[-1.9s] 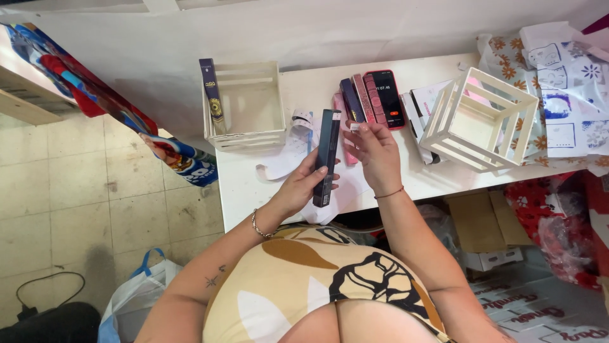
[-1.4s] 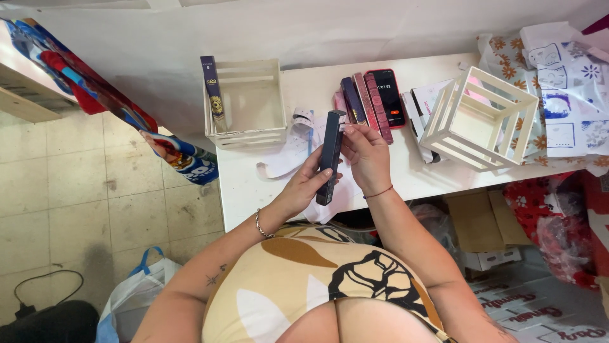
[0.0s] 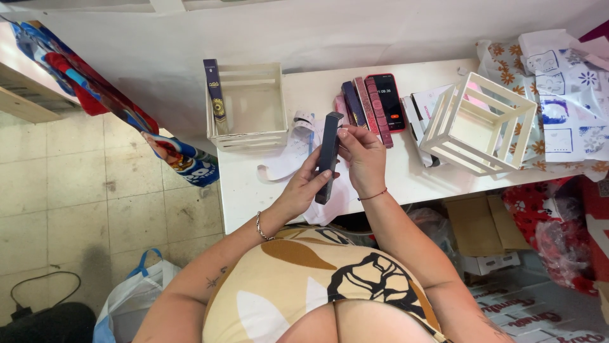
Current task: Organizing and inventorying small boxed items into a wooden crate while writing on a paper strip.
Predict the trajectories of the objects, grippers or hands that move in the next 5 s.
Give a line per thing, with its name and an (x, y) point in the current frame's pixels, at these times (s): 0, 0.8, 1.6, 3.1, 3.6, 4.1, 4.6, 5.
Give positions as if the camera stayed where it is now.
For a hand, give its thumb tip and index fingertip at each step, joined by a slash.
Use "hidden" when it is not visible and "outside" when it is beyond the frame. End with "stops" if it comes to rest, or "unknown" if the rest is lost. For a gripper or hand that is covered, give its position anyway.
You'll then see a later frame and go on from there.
dark navy slim box: (328, 157) (326, 159) (261, 125) (227, 92) stops
white paper label strip: (295, 149) (295, 149) (295, 149) (297, 143) (304, 144) (310, 152) (307, 151) (306, 149)
left hand: (328, 172)/(324, 143) (326, 175)/(323, 145) (265, 164)/(243, 132) (291, 164)/(293, 152) (306, 184)/(309, 176) (311, 174)/(306, 157) (304, 173)/(304, 150) (305, 173)/(313, 154)
right hand: (339, 131)/(345, 129) (339, 133)/(345, 132) (259, 141)/(271, 126) (322, 138)/(325, 132) (322, 150)/(324, 146) (316, 167)/(321, 155) (311, 167)/(311, 158) (316, 169)/(314, 166)

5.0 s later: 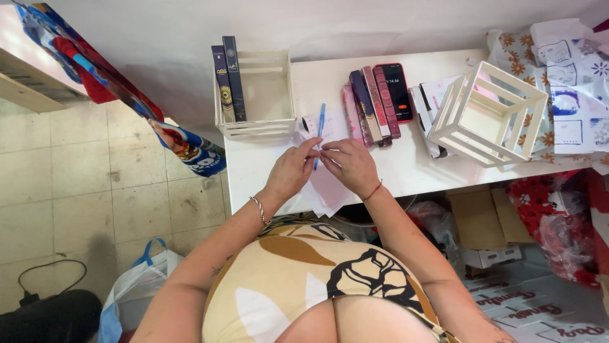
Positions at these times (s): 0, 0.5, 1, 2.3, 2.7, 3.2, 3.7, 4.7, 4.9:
purple and gold slim box: (365, 105) (365, 105) (365, 105) (363, 102) (343, 120) (333, 131) (321, 131) (333, 157) (333, 156)
white paper label strip: (313, 136) (313, 135) (312, 122) stops
left hand: (312, 161)/(320, 142) (311, 159)/(317, 144) (330, 152)/(330, 150) (333, 151)/(337, 149) (334, 148)/(334, 137) (322, 124)/(304, 99) (317, 125)/(308, 110) (333, 157)/(326, 135) (332, 156)/(325, 134)
right hand: (323, 157)/(321, 154) (332, 147)/(331, 147) (334, 154)/(333, 149) (363, 135)/(383, 103) (357, 144)/(371, 129) (354, 156)/(367, 130) (331, 169)/(356, 135) (341, 124)/(342, 122) (339, 123)/(343, 122)

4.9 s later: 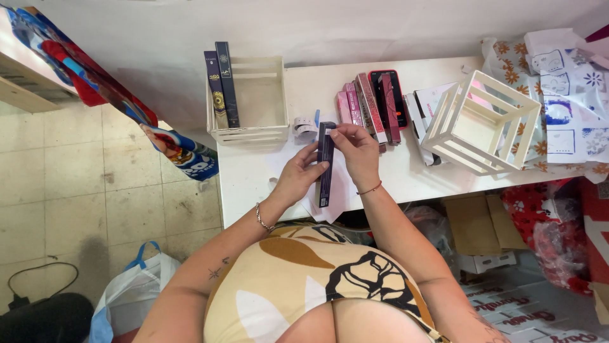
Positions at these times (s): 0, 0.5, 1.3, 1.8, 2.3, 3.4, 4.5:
purple and gold slim box: (325, 164) (324, 160) (316, 159) (284, 154) (263, 93) (242, 82) (238, 80)
left hand: (325, 165)/(318, 142) (327, 164)/(319, 139) (320, 163)/(312, 137) (296, 152)/(280, 134) (242, 136)/(237, 120) (225, 133)/(219, 119) (212, 105)/(200, 87)
right hand: (331, 131)/(336, 130) (332, 131)/(337, 131) (323, 132)/(339, 134) (295, 170)/(301, 148) (260, 120)/(274, 105) (242, 111)/(252, 97) (237, 103)/(244, 82)

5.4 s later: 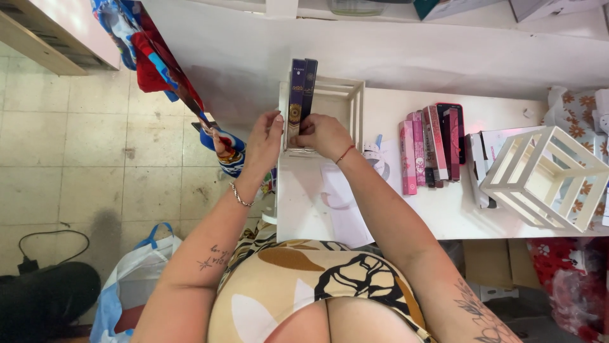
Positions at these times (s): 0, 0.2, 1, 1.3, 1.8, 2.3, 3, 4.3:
white paper label strip: (352, 191) (352, 191) (352, 191) (352, 191) (352, 191) (371, 165) (394, 179) (384, 165)
left hand: (278, 114)/(279, 111) (282, 115)/(280, 117) (295, 116)/(283, 93) (297, 117)/(285, 91) (351, 149)/(356, 136) (380, 183)/(383, 172) (385, 190)/(384, 169) (381, 186)/(386, 181)
right hand: (292, 143)/(299, 131) (291, 147)/(299, 140) (295, 138)/(316, 121) (295, 137)/(309, 118) (378, 141)/(379, 129) (378, 184)/(379, 177) (387, 193)/(391, 185) (397, 183)/(399, 180)

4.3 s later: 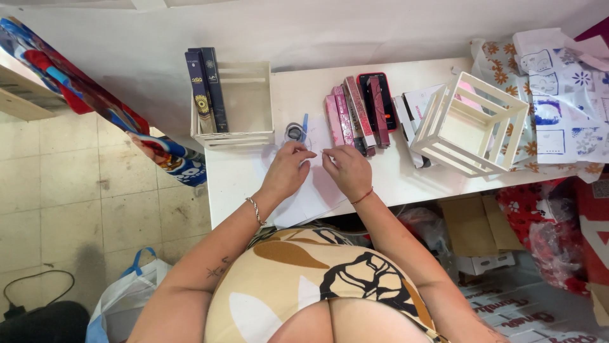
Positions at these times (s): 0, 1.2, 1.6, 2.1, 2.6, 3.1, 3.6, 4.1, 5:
black and silver slim box: hidden hidden (355, 112) (355, 112) (355, 112) (355, 112) (355, 112) (352, 118) (367, 165)
maroon patterned slim box: (379, 111) (379, 111) (379, 111) (379, 111) (379, 111) (380, 105) (358, 112) (362, 111) (351, 108)
red and white slim box: (361, 111) (363, 106) (350, 111) (339, 110) stops
left hand: (308, 161)/(314, 156) (336, 154)/(336, 146) (332, 153)/(329, 143) (335, 156)/(332, 147) (332, 154)/(331, 147) (329, 155)/(330, 147) (328, 154)/(330, 146) (327, 153)/(327, 147) (352, 159)/(352, 169)
right hand: (324, 156)/(325, 152) (362, 134)/(369, 125) (343, 150)/(359, 121) (355, 134)/(358, 120) (350, 139)/(358, 118) (378, 137)/(389, 110) (360, 147)/(368, 120) (355, 156)/(364, 132) (359, 194)/(382, 148)

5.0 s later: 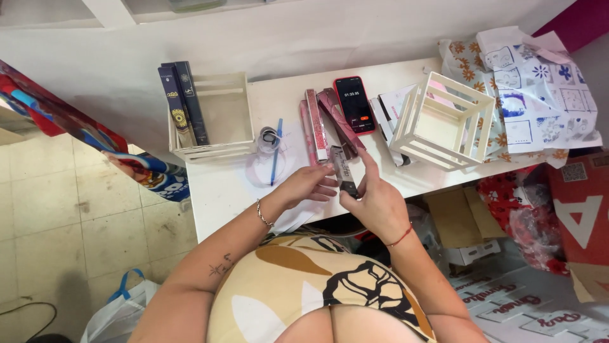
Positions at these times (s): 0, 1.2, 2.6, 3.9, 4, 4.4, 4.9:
black and silver slim box: (343, 171) (305, 171) (289, 161) (280, 161) (277, 161) (259, 164) (226, 165)
left hand: (333, 164)/(335, 174) (311, 180)/(311, 158) (290, 150)/(302, 148) (287, 151)/(295, 139) (286, 151)/(294, 139) (274, 152)/(281, 142) (253, 156)/(262, 142)
right hand: (342, 198)/(361, 151) (334, 161)/(350, 131) (327, 134)/(326, 130) (308, 120)/(313, 120) (306, 120)/(311, 120) (290, 120)/(296, 120) (276, 123)/(283, 126)

